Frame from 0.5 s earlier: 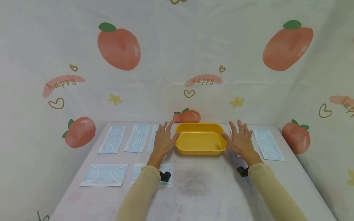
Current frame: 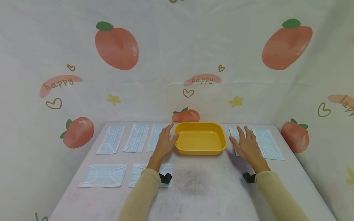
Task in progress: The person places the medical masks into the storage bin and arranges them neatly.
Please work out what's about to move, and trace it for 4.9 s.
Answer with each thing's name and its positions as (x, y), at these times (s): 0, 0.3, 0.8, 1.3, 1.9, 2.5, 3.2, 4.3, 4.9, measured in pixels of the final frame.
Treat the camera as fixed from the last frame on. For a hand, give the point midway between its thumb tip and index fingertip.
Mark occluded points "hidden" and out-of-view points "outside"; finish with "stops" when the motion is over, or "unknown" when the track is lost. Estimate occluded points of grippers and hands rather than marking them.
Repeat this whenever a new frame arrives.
light blue medical mask: (241, 141) (241, 141) (241, 141) (241, 141) (241, 142) (242, 140) (247, 132) (241, 123) (230, 122)
right hand: (234, 132) (239, 136) (247, 144) (249, 147) (249, 148) (252, 147) (258, 137) (259, 122) (249, 118)

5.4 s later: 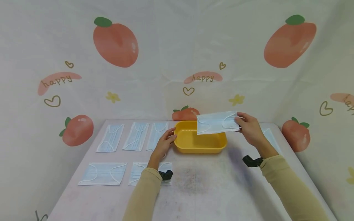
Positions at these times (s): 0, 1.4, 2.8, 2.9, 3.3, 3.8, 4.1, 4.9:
light blue medical mask: (218, 123) (198, 132) (196, 139) stops
right hand: (234, 115) (210, 123) (202, 130) (201, 130) (201, 130) (208, 129) (215, 129) (235, 132)

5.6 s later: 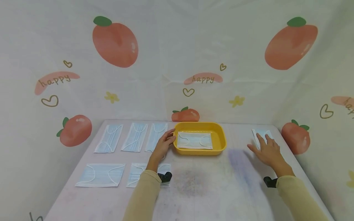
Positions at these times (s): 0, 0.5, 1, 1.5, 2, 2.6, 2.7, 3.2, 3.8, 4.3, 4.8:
light blue medical mask: (268, 144) (268, 144) (268, 144) (268, 144) (267, 144) (266, 144) (266, 143) (264, 136) (259, 128) (250, 125) (241, 125)
right hand: (253, 140) (262, 145) (268, 149) (274, 151) (274, 151) (276, 151) (277, 150) (275, 142) (271, 131) (263, 126) (254, 123)

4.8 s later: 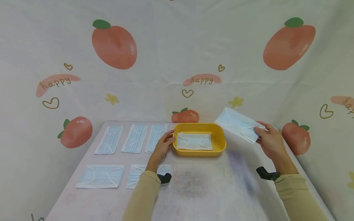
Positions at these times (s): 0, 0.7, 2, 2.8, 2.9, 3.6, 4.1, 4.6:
light blue medical mask: (239, 125) (224, 126) (199, 133) (193, 138) (193, 138) (194, 140) stops
right hand: (253, 124) (239, 121) (210, 124) (203, 129) (202, 129) (201, 128) (199, 132) (208, 133)

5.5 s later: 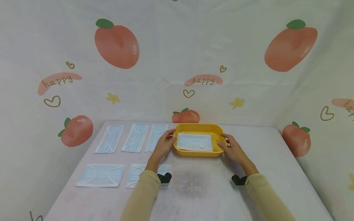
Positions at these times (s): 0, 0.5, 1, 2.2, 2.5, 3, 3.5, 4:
left hand: (174, 134) (174, 132) (169, 131) (151, 141) (149, 142) (149, 143) (148, 144) (144, 140)

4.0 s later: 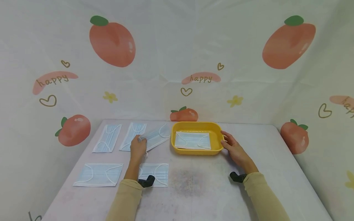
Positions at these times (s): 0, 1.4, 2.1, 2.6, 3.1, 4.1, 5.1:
light blue medical mask: (155, 138) (159, 123) (174, 122) (187, 127) (193, 131) (194, 138) (193, 141)
left hand: (142, 139) (144, 123) (161, 117) (173, 120) (180, 126) (181, 129) (183, 123)

